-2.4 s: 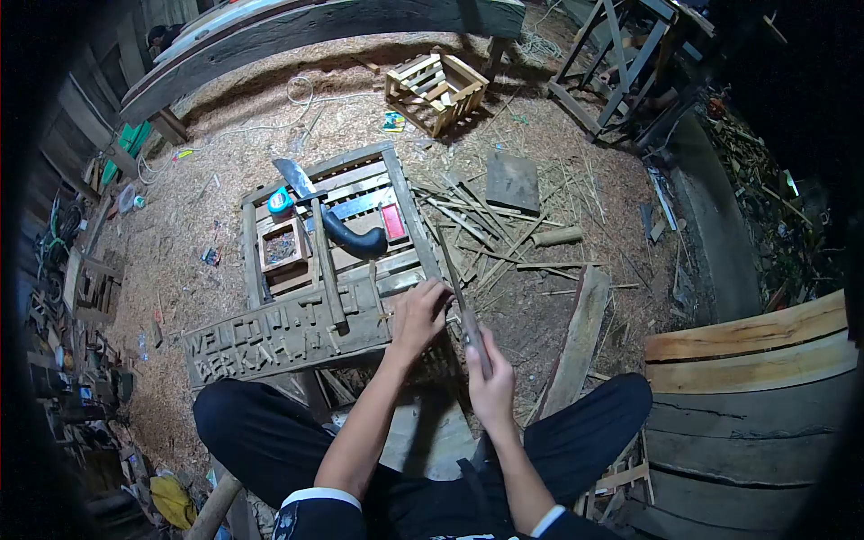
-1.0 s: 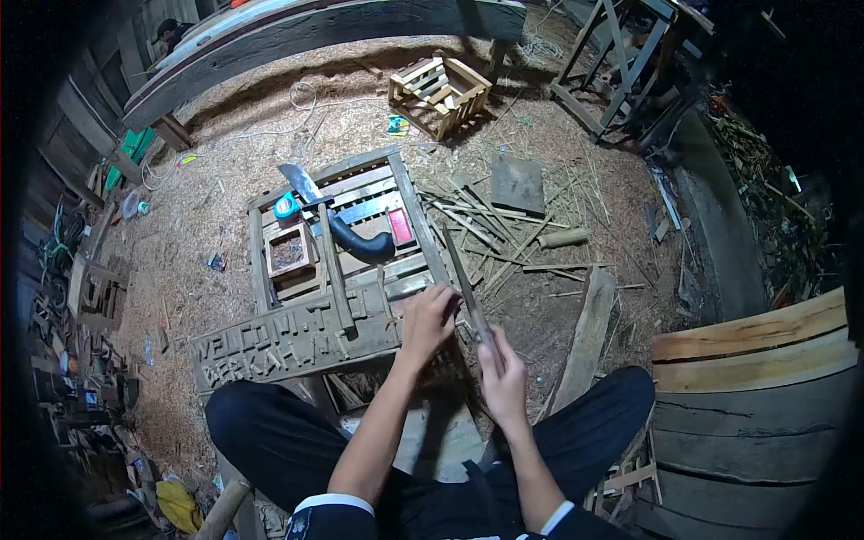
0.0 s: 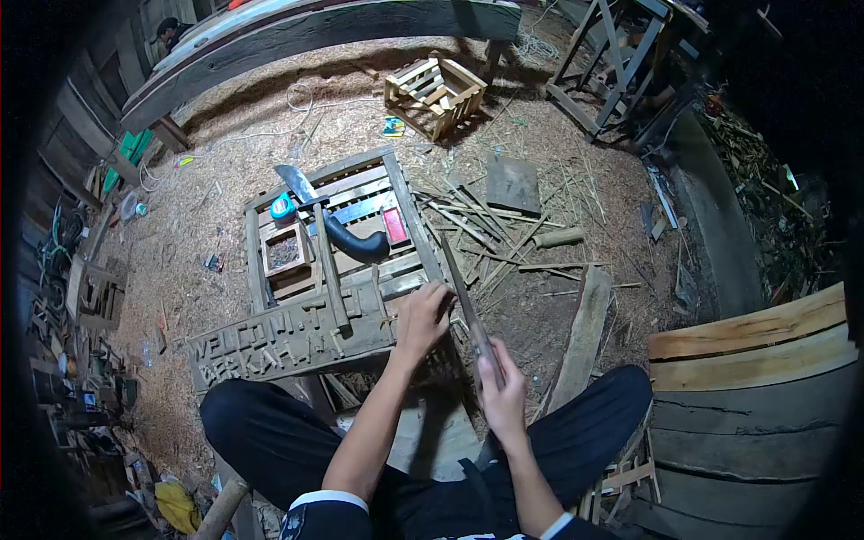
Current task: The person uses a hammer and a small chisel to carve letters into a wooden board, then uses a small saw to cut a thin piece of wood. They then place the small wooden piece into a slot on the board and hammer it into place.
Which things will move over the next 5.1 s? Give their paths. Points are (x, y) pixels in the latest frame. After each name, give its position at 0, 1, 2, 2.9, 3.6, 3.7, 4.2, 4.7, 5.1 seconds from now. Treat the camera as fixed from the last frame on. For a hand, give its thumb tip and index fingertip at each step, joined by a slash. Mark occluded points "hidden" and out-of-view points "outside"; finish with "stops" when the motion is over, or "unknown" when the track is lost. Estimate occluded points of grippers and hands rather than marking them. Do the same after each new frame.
small hand saw with wooden handle: (473, 320) (477, 337) (469, 318) (473, 331) (474, 333) (468, 310) (469, 322) (474, 338) (473, 325)
right hand: (483, 356)/(488, 338) (485, 371)/(491, 353) (480, 359)/(486, 339) (481, 370)/(489, 351) (486, 372)/(492, 354) (480, 346)/(485, 328) (478, 361)/(484, 340) (481, 375)/(484, 355) (481, 364)/(484, 345)

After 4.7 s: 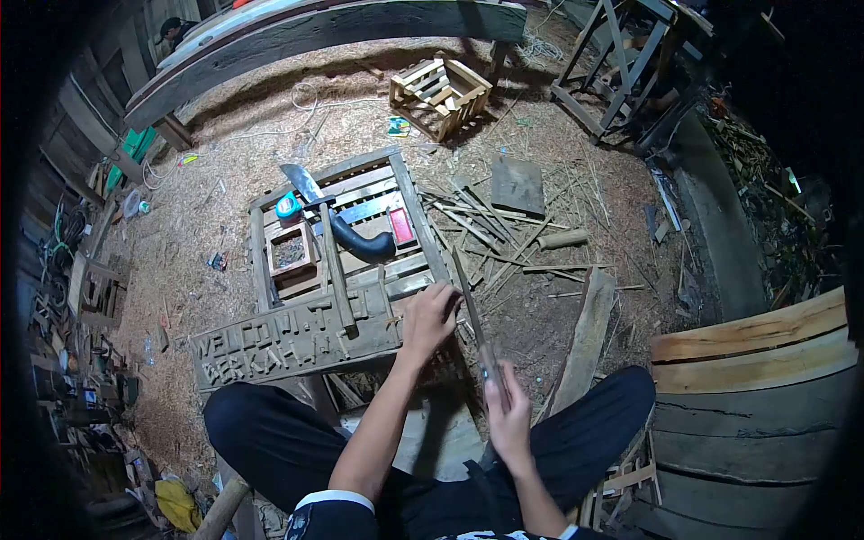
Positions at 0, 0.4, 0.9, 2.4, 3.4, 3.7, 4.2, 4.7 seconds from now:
small hand saw with wooden handle: (481, 339) (480, 326) (484, 344) (483, 342) (478, 319) (475, 311) (484, 335) (482, 326)
right hand: (488, 376)/(490, 356) (487, 365)/(490, 346) (494, 382)/(497, 365) (495, 377)/(497, 359) (490, 354)/(493, 334) (487, 344)/(490, 328) (494, 370)/(494, 356) (493, 363)/(497, 347)

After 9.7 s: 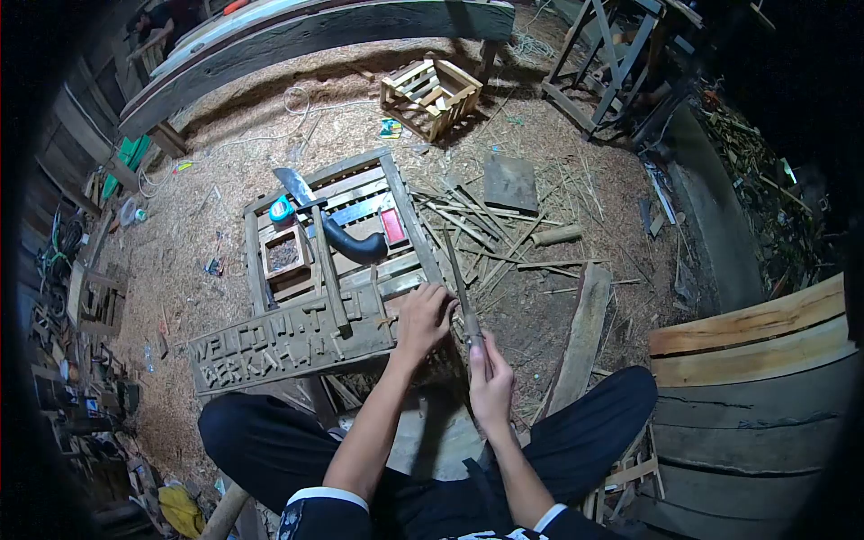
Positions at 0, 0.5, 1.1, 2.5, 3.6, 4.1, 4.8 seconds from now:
small hand saw with wooden handle: (467, 309) (477, 350) (478, 346) (470, 315) (476, 330) (475, 323) (471, 312)
right hand: (477, 347)/(482, 329) (486, 388)/(492, 365) (488, 377)/(492, 357) (482, 352)/(485, 333) (488, 364)/(490, 342) (490, 359)/(493, 340) (480, 347)/(485, 328)

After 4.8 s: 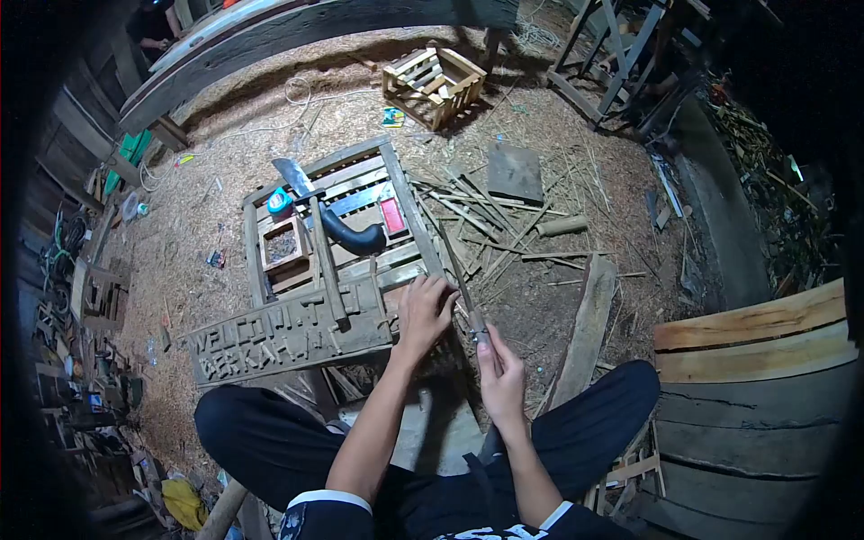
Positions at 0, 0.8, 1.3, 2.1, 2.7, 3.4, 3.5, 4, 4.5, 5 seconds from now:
small hand saw with wooden handle: (471, 305) (475, 310) (479, 325) (493, 336) (481, 330) (480, 332) (470, 315) (478, 335) (478, 327) (472, 312)
left hand: (457, 292)/(449, 288) (455, 292)/(450, 287) (456, 293)/(449, 289) (455, 293)/(448, 290) (451, 302)/(450, 291) (446, 306)/(451, 295) (444, 307)/(452, 295) (440, 309)/(450, 294) (442, 312)/(451, 292) (432, 293)/(438, 274)
right hand: (480, 341)/(486, 321) (488, 347)/(492, 326) (493, 357)/(496, 339) (511, 371)/(511, 352) (494, 368)/(498, 347) (494, 367)/(497, 348) (486, 350)/(488, 330) (493, 371)/(499, 350) (493, 363)/(498, 341) (485, 350)/(489, 332)

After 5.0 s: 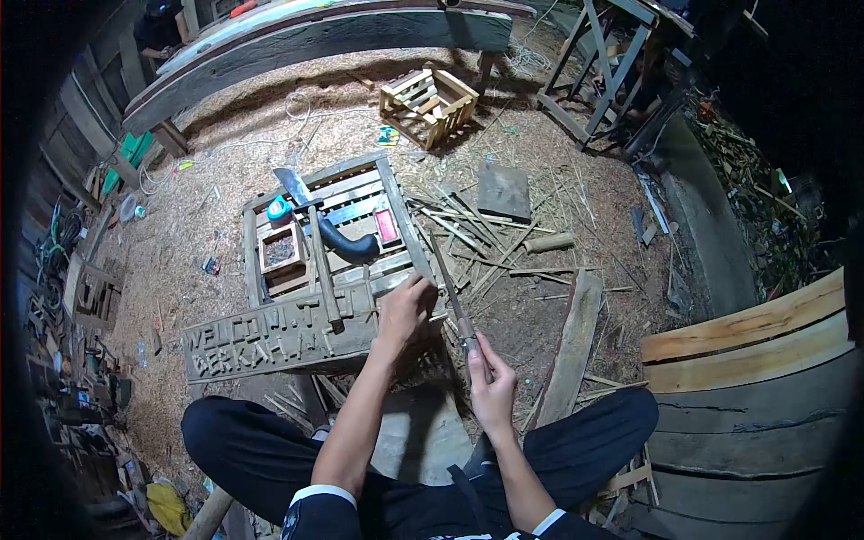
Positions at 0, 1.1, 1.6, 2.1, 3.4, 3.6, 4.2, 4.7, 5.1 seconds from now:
small hand saw with wooden handle: (460, 315) (455, 321) (454, 318) (461, 327) (473, 305) (455, 292) (457, 343) (468, 334) (449, 289)
right hand: (473, 350)/(476, 334) (464, 352)/(474, 333) (464, 349)/(470, 331) (476, 361)/(479, 346) (480, 355)/(486, 339) (468, 328)/(471, 315) (469, 369)/(476, 350) (481, 379)/(487, 358) (462, 326)/(466, 311)

